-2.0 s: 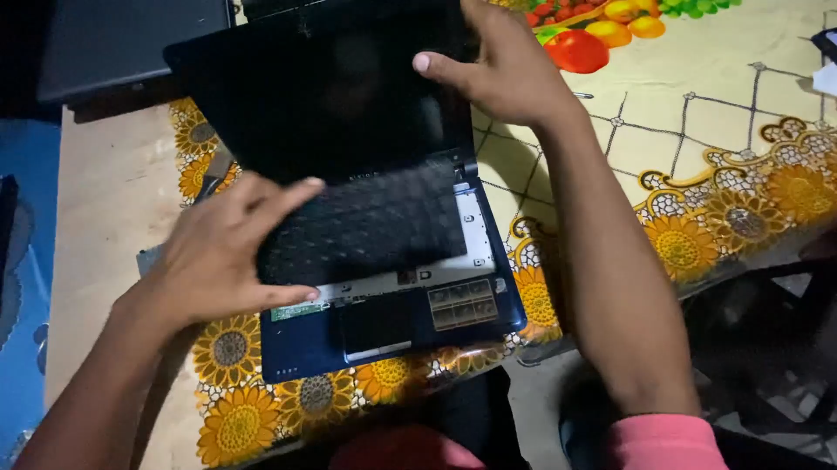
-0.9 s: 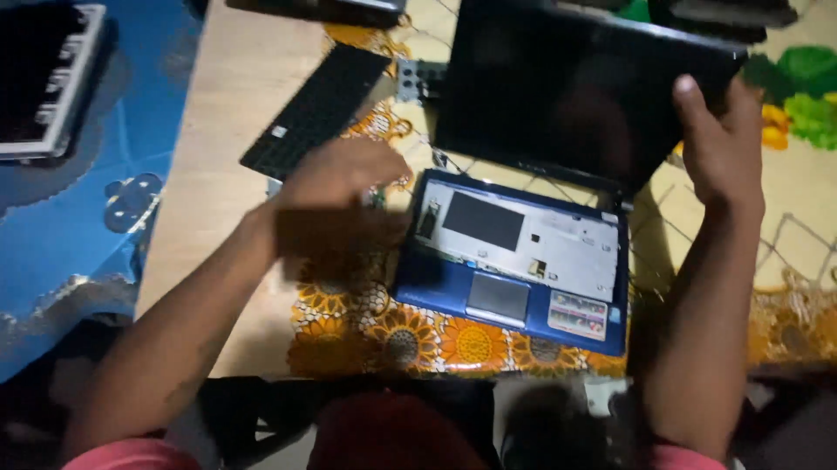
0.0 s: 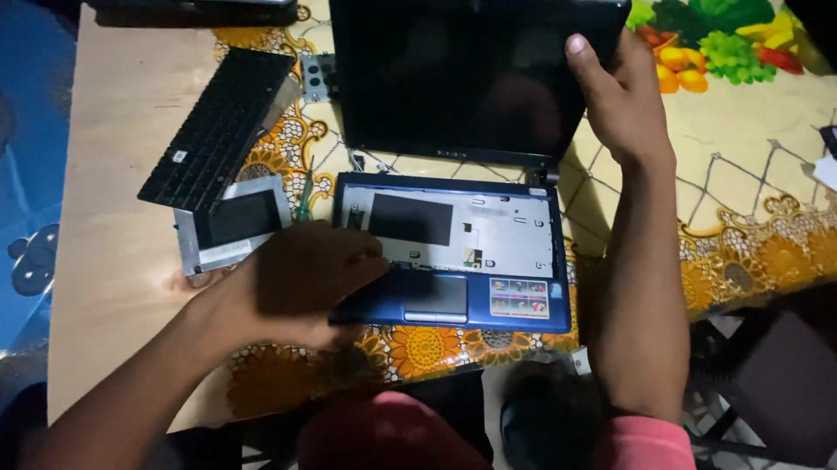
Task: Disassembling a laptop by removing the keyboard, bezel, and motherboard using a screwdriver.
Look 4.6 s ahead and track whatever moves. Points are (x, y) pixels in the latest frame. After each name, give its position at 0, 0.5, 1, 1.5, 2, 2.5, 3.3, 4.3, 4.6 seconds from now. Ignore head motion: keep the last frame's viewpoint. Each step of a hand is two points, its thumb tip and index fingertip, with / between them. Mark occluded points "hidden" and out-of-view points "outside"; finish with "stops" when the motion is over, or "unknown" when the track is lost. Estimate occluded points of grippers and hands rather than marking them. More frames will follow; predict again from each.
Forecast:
blue palm rest bezel with touchpad: (445, 291) (446, 300) (444, 305) (440, 303) (440, 305) (445, 309) (399, 280) (436, 296) (398, 296)
left hand: (365, 322)/(385, 271) (379, 337)/(388, 277) (381, 344)/(381, 290) (457, 210)/(455, 185) (469, 197)/(450, 186) (496, 241)/(479, 231) (501, 352)/(499, 282) (331, 330)/(327, 267) (333, 331)/(322, 268)

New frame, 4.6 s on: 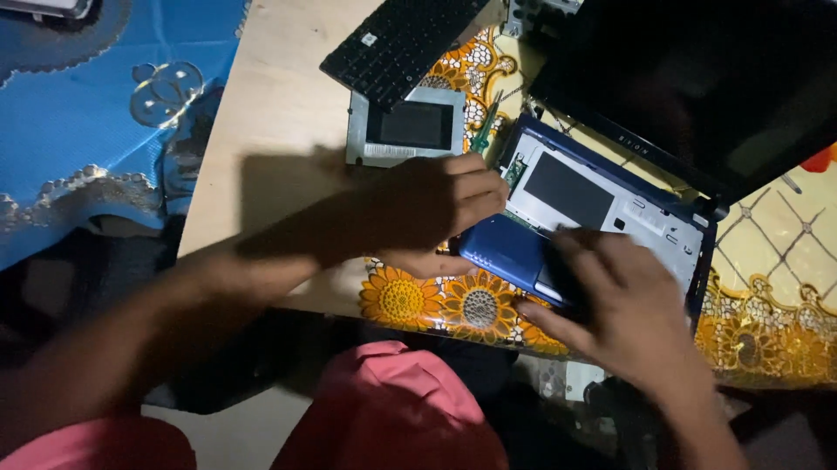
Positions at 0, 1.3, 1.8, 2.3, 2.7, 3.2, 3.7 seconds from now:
blue palm rest bezel with touchpad: (549, 261) hidden hidden outside (802, 253) stops
left hand: (475, 271)/(502, 204) (487, 248)/(496, 204) (482, 249)/(503, 201) (483, 247)/(494, 201) (478, 239)/(494, 202) (551, 241)/(602, 155) (579, 259)/(601, 174)

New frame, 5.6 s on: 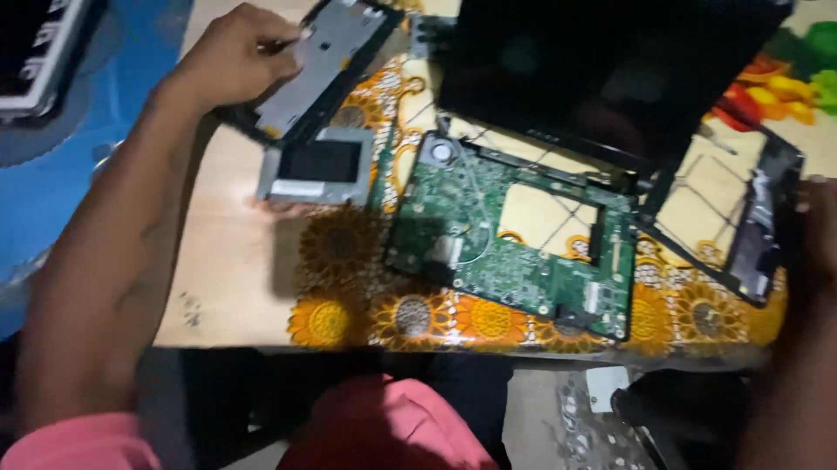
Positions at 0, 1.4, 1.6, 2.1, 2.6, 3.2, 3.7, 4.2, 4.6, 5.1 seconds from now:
left hand: (302, 58)/(304, 35) (517, 306)/(510, 236) (491, 298)/(515, 235) (493, 292)/(504, 235) (493, 221)/(513, 207) (504, 216)/(493, 218) (515, 234)/(497, 226) (589, 312)/(611, 300) (620, 327)/(606, 324) (576, 324)/(626, 303)
right hand: (808, 188)/(794, 217) (795, 176)/(790, 190) (799, 177)/(788, 190) (821, 179)/outside (618, 330)/(619, 315) (629, 356)/(619, 315) (626, 312)/(623, 309) (603, 338)/(629, 307) (608, 333)/(631, 315) (604, 337)/(629, 307)

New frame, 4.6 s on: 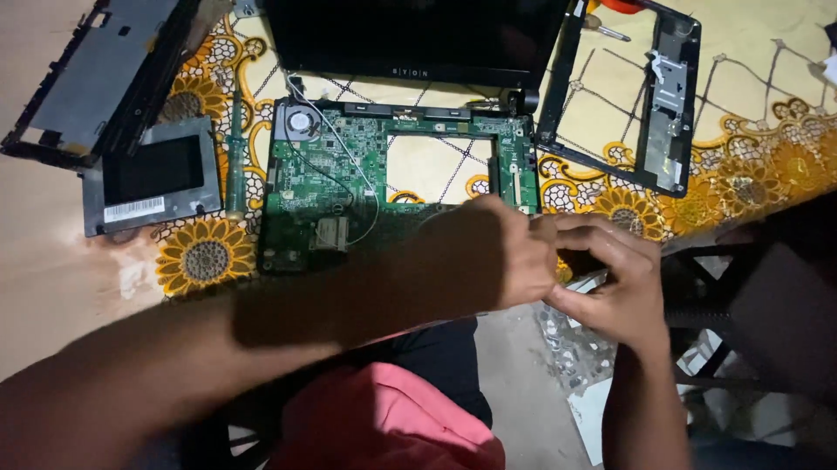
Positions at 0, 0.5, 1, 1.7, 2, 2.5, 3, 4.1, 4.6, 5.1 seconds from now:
blue-handled screwdriver: (599, 25) (599, 25) (599, 25) (599, 25) (599, 25) (599, 25) hidden outside (550, 37) (529, 51)
left hand: (535, 268)/(521, 268) (494, 275)/(537, 239) (295, 185)/(290, 194) (203, 165)/(231, 123) (256, 154)/(254, 134) (247, 158)/(249, 137) (251, 153)/(249, 139) (309, 168)/(302, 103) (459, 182)/(461, 176) (455, 192)/(450, 201)
right hand: (529, 275)/(546, 250) (523, 282)/(540, 244) (525, 278)/(535, 245) (540, 250)/(545, 236) (536, 253)/(541, 244) (597, 210)/(589, 215) (540, 5)/outside (786, 34)/(749, 13) (511, 60)/outside (504, 57)/outside

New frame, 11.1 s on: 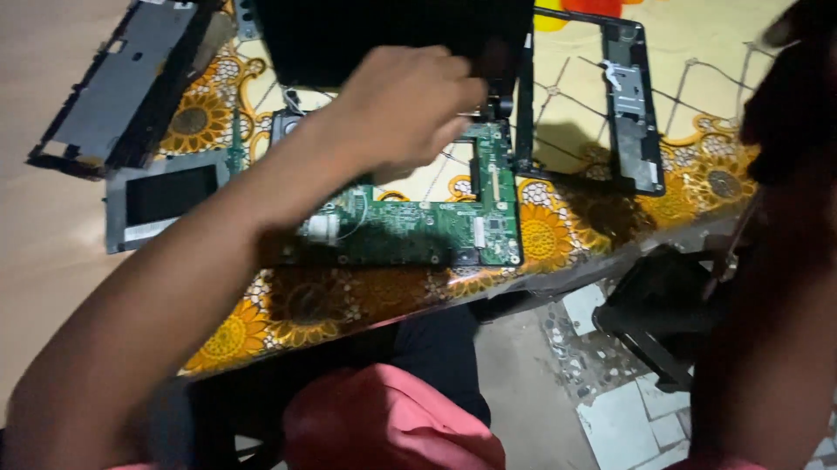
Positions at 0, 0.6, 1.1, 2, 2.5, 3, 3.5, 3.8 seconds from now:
blue-handled screwdriver: (761, 189) (564, 224) (569, 217) (570, 207) (499, 176) (383, 125) (407, 121) (395, 127)
left hand: (459, 124)/(461, 114) (406, 279)/(372, 209) (372, 237)/(376, 187) (250, 176)/(298, 160) (320, 203)/(353, 197) (344, 235)/(346, 246) (331, 245)/(309, 248) (339, 250)/(327, 255)
right hand: (812, 40)/(735, 56) (519, 199)/(509, 180) (538, 190)/(524, 177) (552, 190)/(539, 166) unknown

